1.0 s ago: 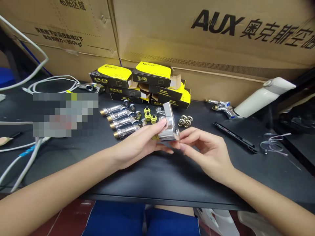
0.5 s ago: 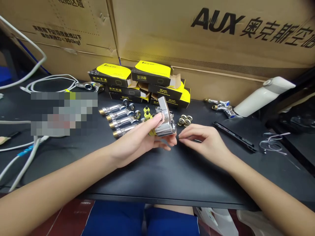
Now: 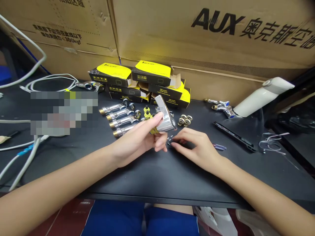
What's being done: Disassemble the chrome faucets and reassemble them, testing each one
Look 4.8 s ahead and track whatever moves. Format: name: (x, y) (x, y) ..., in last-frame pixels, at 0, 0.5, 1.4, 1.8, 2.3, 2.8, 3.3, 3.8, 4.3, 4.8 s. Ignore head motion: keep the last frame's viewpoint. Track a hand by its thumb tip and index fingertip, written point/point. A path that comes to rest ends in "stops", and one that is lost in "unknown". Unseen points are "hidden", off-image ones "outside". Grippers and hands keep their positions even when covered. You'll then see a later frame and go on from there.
chrome lever handle: (165, 118) (165, 117) (160, 114) (161, 114) (163, 115) (183, 146) (215, 109) (198, 124) (176, 126) (182, 119)
yellow valve cartridge: (154, 131) (153, 131) (151, 128) (151, 128) (156, 130) (171, 140) (143, 96) (147, 100) (150, 106) hidden
left hand: (163, 114)/(164, 138) (162, 113)/(162, 139) (160, 110)/(157, 138) (160, 110)/(158, 135) (165, 118)/(168, 133) (171, 146)/(180, 129) (151, 99)/(145, 94) (152, 104)/(149, 101) (152, 105)/(152, 106) (164, 119)/(165, 109)
right hand: (174, 145)/(171, 144) (172, 145)/(169, 146) (175, 146)/(172, 148) (179, 142)/(174, 143) (180, 135)/(180, 136) (178, 143)/(173, 134) (210, 108)/(213, 103) (192, 128)/(194, 119) (183, 132)/(182, 131) (180, 121)/(180, 110)

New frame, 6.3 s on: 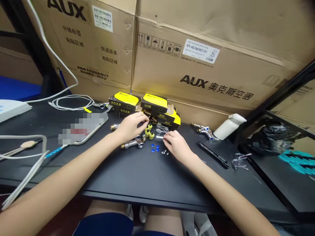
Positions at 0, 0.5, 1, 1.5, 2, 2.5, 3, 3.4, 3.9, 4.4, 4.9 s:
chrome faucet body: (202, 128) (202, 128) (202, 127) (178, 129) (164, 138) (164, 136) (162, 138) stops
chrome lever handle: (208, 131) (208, 131) (203, 131) (192, 131) (177, 139) (177, 141) (174, 142) stops
black utility knife: (213, 155) (213, 155) (213, 155) (213, 155) (207, 147) (207, 150) (187, 164) (187, 163) (187, 163) (186, 162) (189, 163)
brass faucet nozzle: hidden hidden hidden (172, 116) (159, 126) (157, 128) (154, 131) (153, 131) (153, 130) (152, 130) (154, 132)
left hand: (148, 123)/(150, 123) (149, 125)/(151, 125) (150, 126)/(151, 126) (164, 136)/(165, 119) (167, 134)/(168, 145) (170, 141)/(171, 146) (171, 141)/(170, 143) (172, 141)/(169, 143) (171, 143)/(169, 142) (172, 145)/(171, 144) (172, 143)/(169, 145)
right hand: (164, 139)/(163, 142) (184, 125)/(181, 126) (201, 124)/(202, 121) (190, 130)/(187, 132) (204, 149)/(205, 143) (196, 144)/(198, 137) (184, 152)/(182, 162) (185, 155)/(180, 159) (184, 154)/(177, 151) (182, 153)/(175, 148) (182, 150)/(176, 151)

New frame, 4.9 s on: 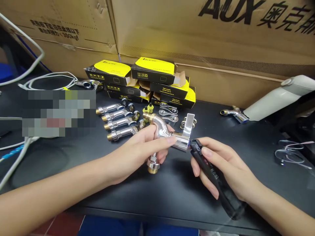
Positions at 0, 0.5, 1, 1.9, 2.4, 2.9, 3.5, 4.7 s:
chrome faucet body: (162, 129) (162, 129) (168, 133) (170, 133) (170, 133) (138, 105) (119, 94) (162, 125)
chrome lever handle: (185, 137) (184, 135) (191, 143) (193, 144) (193, 144) (158, 101) (139, 88) (184, 133)
black utility knife: (215, 178) (217, 178) (217, 172) (217, 172) (218, 170) (225, 149) (163, 141) (263, 146)
blue handle cap: (190, 144) (189, 142) hidden hidden (197, 151) (198, 134) (153, 142) hidden
brass faucet nozzle: (148, 118) (148, 118) (151, 120) (153, 120) (153, 121) (115, 95) (93, 89) (145, 111)
left hand: (181, 138)/(175, 139) (179, 137)/(179, 139) (186, 145)/(179, 139) (184, 147)/(182, 141) (184, 148)/(182, 142) (155, 106)/(153, 110) (139, 92)/(137, 96) (172, 137)/(170, 135)
right hand: (200, 148)/(188, 147) (199, 150)/(194, 150) (192, 159)/(195, 145) (193, 159)/(199, 148) (194, 156)/(198, 147) (199, 137)/(202, 134) (158, 148)/(164, 150) (193, 119)/(182, 149)

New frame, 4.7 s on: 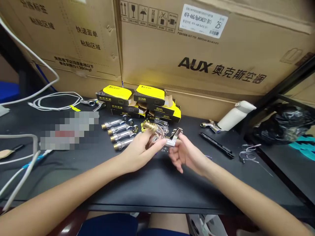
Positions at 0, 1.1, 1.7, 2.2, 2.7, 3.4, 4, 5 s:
chrome faucet body: (158, 134) (169, 139) (169, 137) (157, 127) (154, 135) (166, 141) (158, 140) (130, 157)
chrome lever handle: (173, 139) (157, 129) (158, 128) (145, 119) (166, 124) (175, 153) (170, 143) (185, 132)
yellow valve cartridge: hidden hidden hidden hidden hidden hidden (162, 142) (176, 134)
brass faucet nozzle: (149, 126) (181, 141) (179, 142) (182, 136) stops
left hand: (166, 141)/(164, 142) (169, 144)/(165, 141) (171, 142)/(167, 138) (160, 127)/(156, 131) (163, 138)/(162, 133) (167, 141)/(163, 144) (162, 128)/(158, 137) (135, 154)/(131, 149)
right hand: (178, 130)/(172, 151) (170, 146)/(173, 150) (178, 133)/(169, 143) (182, 136)/(186, 135) (184, 136)/(192, 137) (170, 154)/(166, 150) (173, 150)/(169, 149) (185, 130)/(186, 131)

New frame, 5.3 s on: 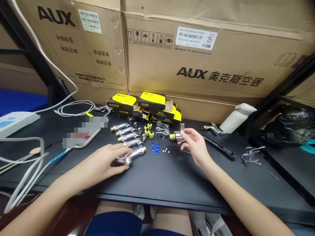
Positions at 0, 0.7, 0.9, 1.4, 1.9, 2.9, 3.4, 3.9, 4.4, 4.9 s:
chrome faucet body: (129, 156) (148, 155) (146, 153) (137, 149) (127, 144) stops
chrome lever handle: (181, 134) (183, 133) (182, 133) (175, 139) (169, 144) (164, 148) (163, 149) (166, 147) (164, 142) (165, 142)
yellow valve cartridge: (173, 136) (175, 135) (174, 136) (168, 139) (163, 140) (154, 142) (155, 144) (154, 147) (153, 142) (154, 143)
small red and blue screwdriver: (187, 152) (187, 152) (187, 152) (187, 152) (187, 152) (187, 156) (189, 160) (185, 159) (182, 155) (185, 155)
left hand: (129, 164)/(132, 157) (148, 159)/(157, 145) (142, 159)/(146, 155) (156, 153)/(159, 138) (169, 151)/(172, 142) (163, 153)/(166, 145) (163, 155)/(167, 145) (165, 153)/(166, 151) (163, 145)/(164, 148) (162, 146)/(164, 146)
right hand: (181, 133)/(182, 133) (183, 131)/(184, 131) (183, 132)/(183, 132) (173, 145)/(173, 136) (170, 152)/(170, 139) (195, 166)/(186, 157) (193, 165)/(184, 159) (188, 161)/(179, 163) (180, 153)/(179, 167) (183, 154)/(183, 165)

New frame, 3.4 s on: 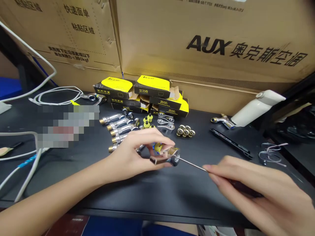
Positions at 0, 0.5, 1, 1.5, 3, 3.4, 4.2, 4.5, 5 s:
chrome lever handle: (169, 155) (174, 151) (171, 145) (173, 145) (166, 135) (165, 135) (167, 139) stops
small red and blue screwdriver: (207, 170) (200, 167) (195, 161) (199, 161) (205, 153) (202, 152) hidden hidden hidden
small silver screw: hidden hidden hidden hidden (171, 150) (174, 148) (175, 149) (176, 152) (179, 149)
left hand: (169, 164)/(176, 149) (172, 162)/(173, 155) (170, 150)/(170, 153) (169, 151)/(171, 150) (162, 132)/(175, 141) (163, 133)/(175, 141) (165, 138)/(174, 142) (166, 139)/(176, 143) (166, 139)/(173, 144)
right hand: (216, 181)/(203, 172) (206, 174)/(191, 173) (195, 160)/(191, 178) (199, 163)/(197, 176) (202, 158)/(201, 158) (206, 157)/(201, 153) (181, 156)/(175, 154) (183, 157)/(177, 156) (185, 152)/(182, 152)

